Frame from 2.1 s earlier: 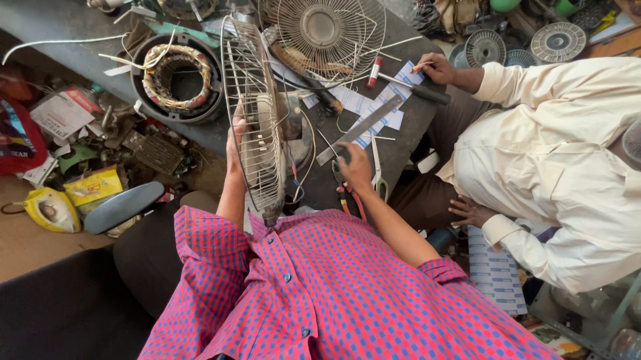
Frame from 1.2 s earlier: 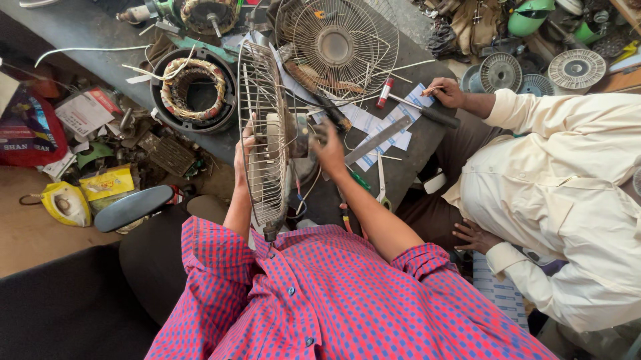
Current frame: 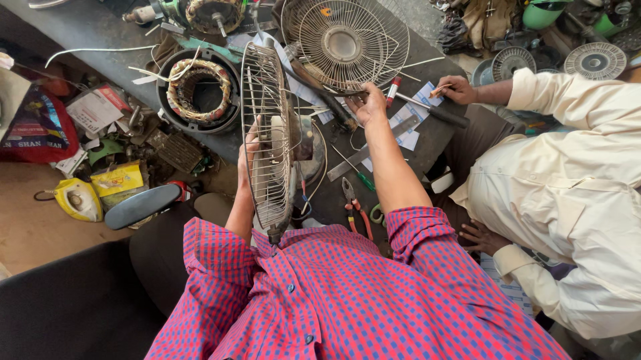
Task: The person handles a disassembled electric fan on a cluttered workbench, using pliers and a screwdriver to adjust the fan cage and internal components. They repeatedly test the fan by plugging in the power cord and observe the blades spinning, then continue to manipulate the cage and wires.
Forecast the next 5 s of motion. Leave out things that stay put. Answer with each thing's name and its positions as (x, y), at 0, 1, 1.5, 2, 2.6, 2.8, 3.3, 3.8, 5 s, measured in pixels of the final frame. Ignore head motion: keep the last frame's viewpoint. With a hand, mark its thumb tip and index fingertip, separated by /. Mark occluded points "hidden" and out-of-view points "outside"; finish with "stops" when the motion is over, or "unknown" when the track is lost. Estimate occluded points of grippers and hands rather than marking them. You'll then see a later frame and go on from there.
round detached wire fan grille: (342, 44) (346, 69) (322, 78) stops
left hand: (258, 142)/(261, 116) (251, 134)/(269, 122) (223, 138)/(234, 122) (199, 148)/(222, 108) (199, 173)/(209, 149) (212, 176)/(218, 153) (244, 156)/(228, 129) (256, 152)/(233, 116) (254, 147)/(229, 113)
right hand: (363, 86)/(360, 83) (371, 106)/(383, 93) (382, 131)/(390, 119) (369, 145)/(370, 133) (357, 151)/(356, 139) (354, 152)/(352, 141) (347, 158)/(344, 148) (293, 167)/(297, 113) (294, 169)/(297, 116)

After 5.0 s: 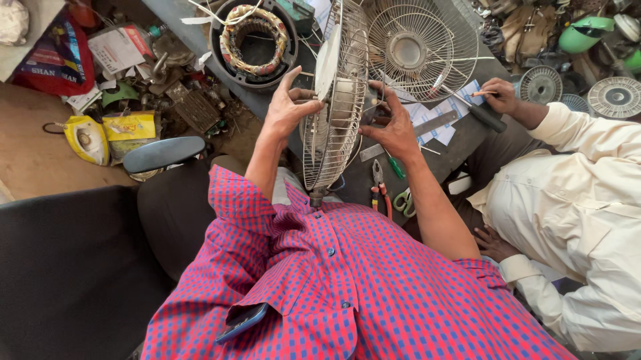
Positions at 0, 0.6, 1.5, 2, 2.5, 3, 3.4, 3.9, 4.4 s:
table fan with wire cage and white blades: (340, 102) (341, 100) (357, 82) (348, 72) (353, 76) (349, 79) (349, 91) stops
white power cord: (354, 158) (354, 158) (354, 158) (354, 158) (354, 158) (354, 158) (354, 158) (354, 158) (357, 174)
left hand: (321, 104)/(300, 67) (320, 112)/(298, 70) (313, 129)/(309, 110) (299, 123)/(300, 111) (325, 193)/(300, 159) (293, 156)/(288, 143) (274, 147)/(271, 136) (273, 145)/(270, 133) (273, 144)/(269, 130)
right hand: (356, 134)/(372, 83) (358, 134)/(372, 85) (366, 120)/(387, 79) (357, 101)/(376, 65) (361, 97)/(381, 61) (356, 107)/(385, 79) (356, 136)/(388, 98) (354, 135)/(368, 113) (364, 133)/(366, 134)

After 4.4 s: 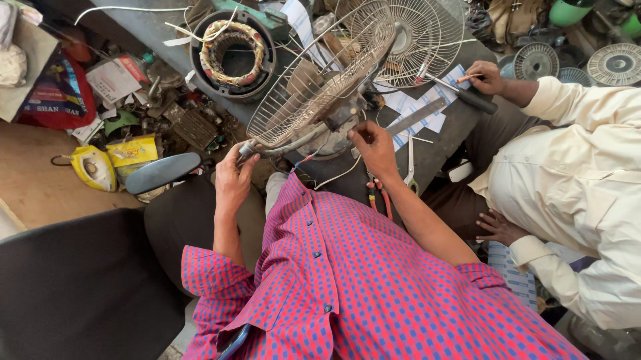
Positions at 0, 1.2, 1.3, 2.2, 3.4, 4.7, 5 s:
table fan with wire cage and white blades: (325, 92) (323, 92) (323, 92) (325, 85) (335, 78) (359, 106) (356, 102)
white power cord: (344, 174) (330, 187) (331, 186) (302, 138) (325, 139) (363, 179) (363, 179)
left hand: (258, 155)/(253, 141) (257, 169)/(243, 144) (250, 168)/(236, 142) (290, 90)/(305, 51) (291, 70)/(302, 61) (295, 129)/(299, 114) (292, 129)/(298, 114)
right hand: (348, 133)/(351, 134) (349, 165)/(350, 160) (354, 163)/(354, 159) (329, 158)/(337, 157) (310, 169)/(315, 169) (378, 218)/(391, 189) (383, 214)/(390, 209)

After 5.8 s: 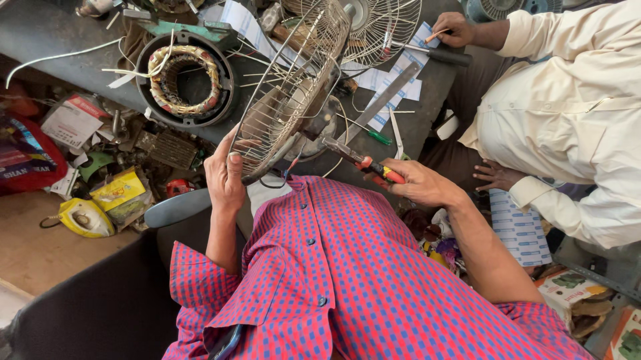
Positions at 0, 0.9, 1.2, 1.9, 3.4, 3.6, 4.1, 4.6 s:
red-handled pliers: (363, 162) (358, 160) (359, 157) (359, 163) (377, 143) (378, 141) (372, 135) (374, 137)
right hand: (391, 189)/(380, 180) (382, 188)/(370, 184) (379, 187)/(374, 162) (379, 189)/(363, 188) (396, 167)/(377, 156) (402, 160)/(382, 157) (388, 163)/(386, 145) (394, 163)/(390, 150)

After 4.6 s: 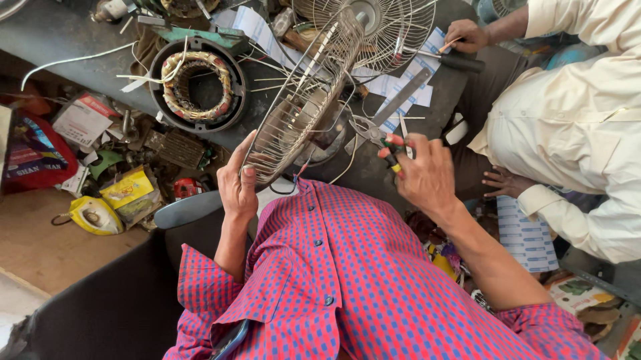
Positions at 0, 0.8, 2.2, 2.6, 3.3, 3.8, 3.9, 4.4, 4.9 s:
red-handled pliers: (383, 143) (374, 145) (372, 140) (367, 163) (361, 167) stops
right hand: (402, 169)/(398, 156) (387, 175)/(384, 155) (393, 162)/(389, 151) (378, 190)/(374, 176) (372, 191)/(362, 174) (377, 189)/(368, 169) stops

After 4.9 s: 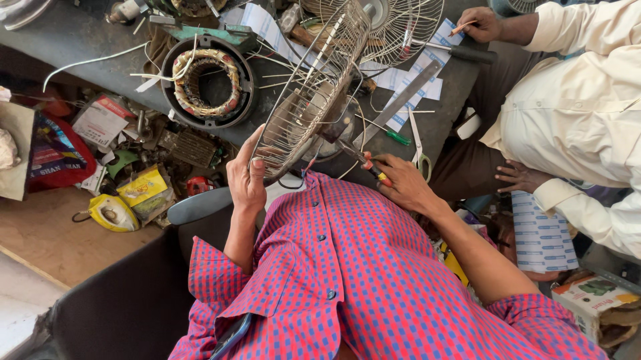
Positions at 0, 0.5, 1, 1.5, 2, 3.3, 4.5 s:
red-handled pliers: (366, 162) (365, 161) (363, 161) (366, 164) (368, 155) (404, 154) (362, 166)
left hand: (258, 158)/(262, 124) (259, 158)/(261, 125) (259, 158)/(262, 125) (261, 158)/(264, 125) (260, 159)/(263, 126) (261, 158)/(262, 125) (235, 127)/(240, 100)
right hand: (382, 186)/(373, 163) (380, 187)/(366, 167) (379, 186)/(368, 169) (379, 190)/(367, 172) (386, 176)/(380, 161) (343, 146)/(346, 143) (383, 190)/(370, 177)

